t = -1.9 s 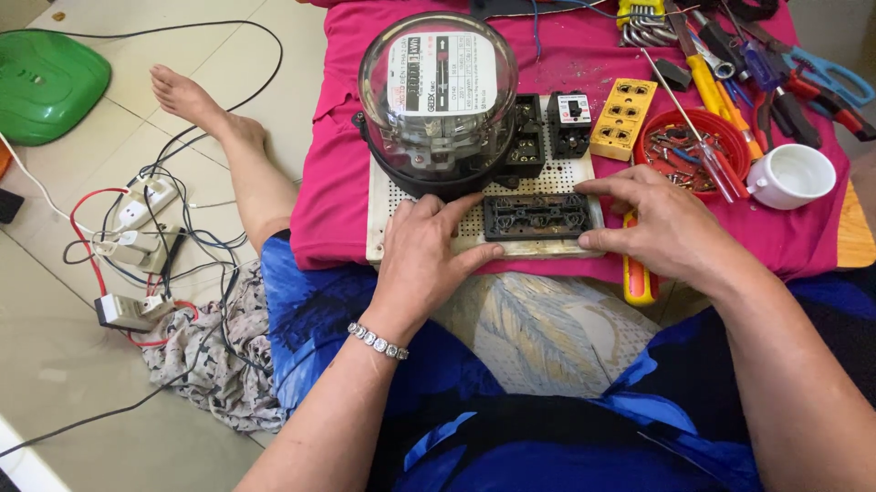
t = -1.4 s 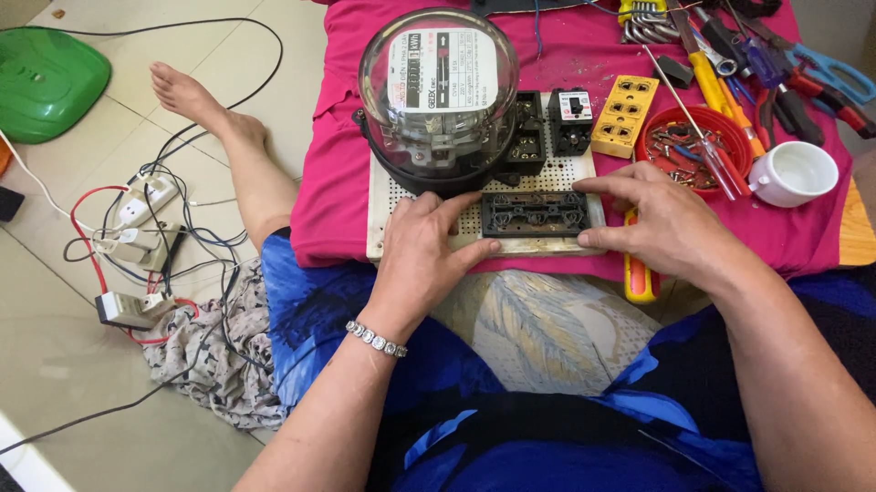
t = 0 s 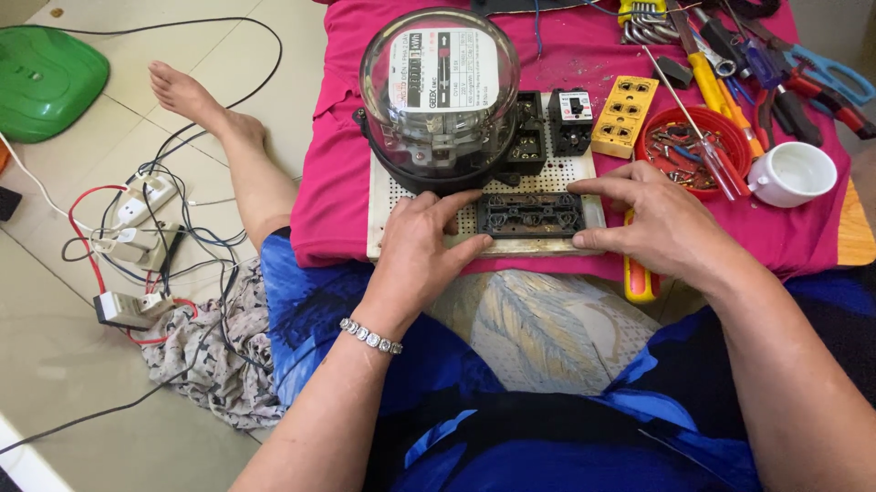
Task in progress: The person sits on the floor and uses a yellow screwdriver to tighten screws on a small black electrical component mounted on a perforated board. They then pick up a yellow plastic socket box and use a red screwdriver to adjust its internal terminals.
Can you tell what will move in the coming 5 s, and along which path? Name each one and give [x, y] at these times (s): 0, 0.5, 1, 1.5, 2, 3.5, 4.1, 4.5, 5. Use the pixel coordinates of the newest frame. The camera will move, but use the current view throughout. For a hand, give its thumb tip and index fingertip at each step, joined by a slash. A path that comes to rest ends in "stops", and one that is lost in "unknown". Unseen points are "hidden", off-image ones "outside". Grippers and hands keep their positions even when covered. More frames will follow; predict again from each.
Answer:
yellow plastic socket box: [624, 115] [624, 115] [624, 115] [624, 115] [624, 115] [627, 112] [654, 60] [609, 82] [609, 82]
right hand: [577, 246]/[574, 191] [578, 246]/[575, 193] [578, 246]/[577, 191] [578, 246]/[575, 191] [577, 246]/[575, 190] [615, 166]/[635, 109] [670, 91]/[679, 54] [623, 129]/[634, 117] [634, 124]/[644, 123]

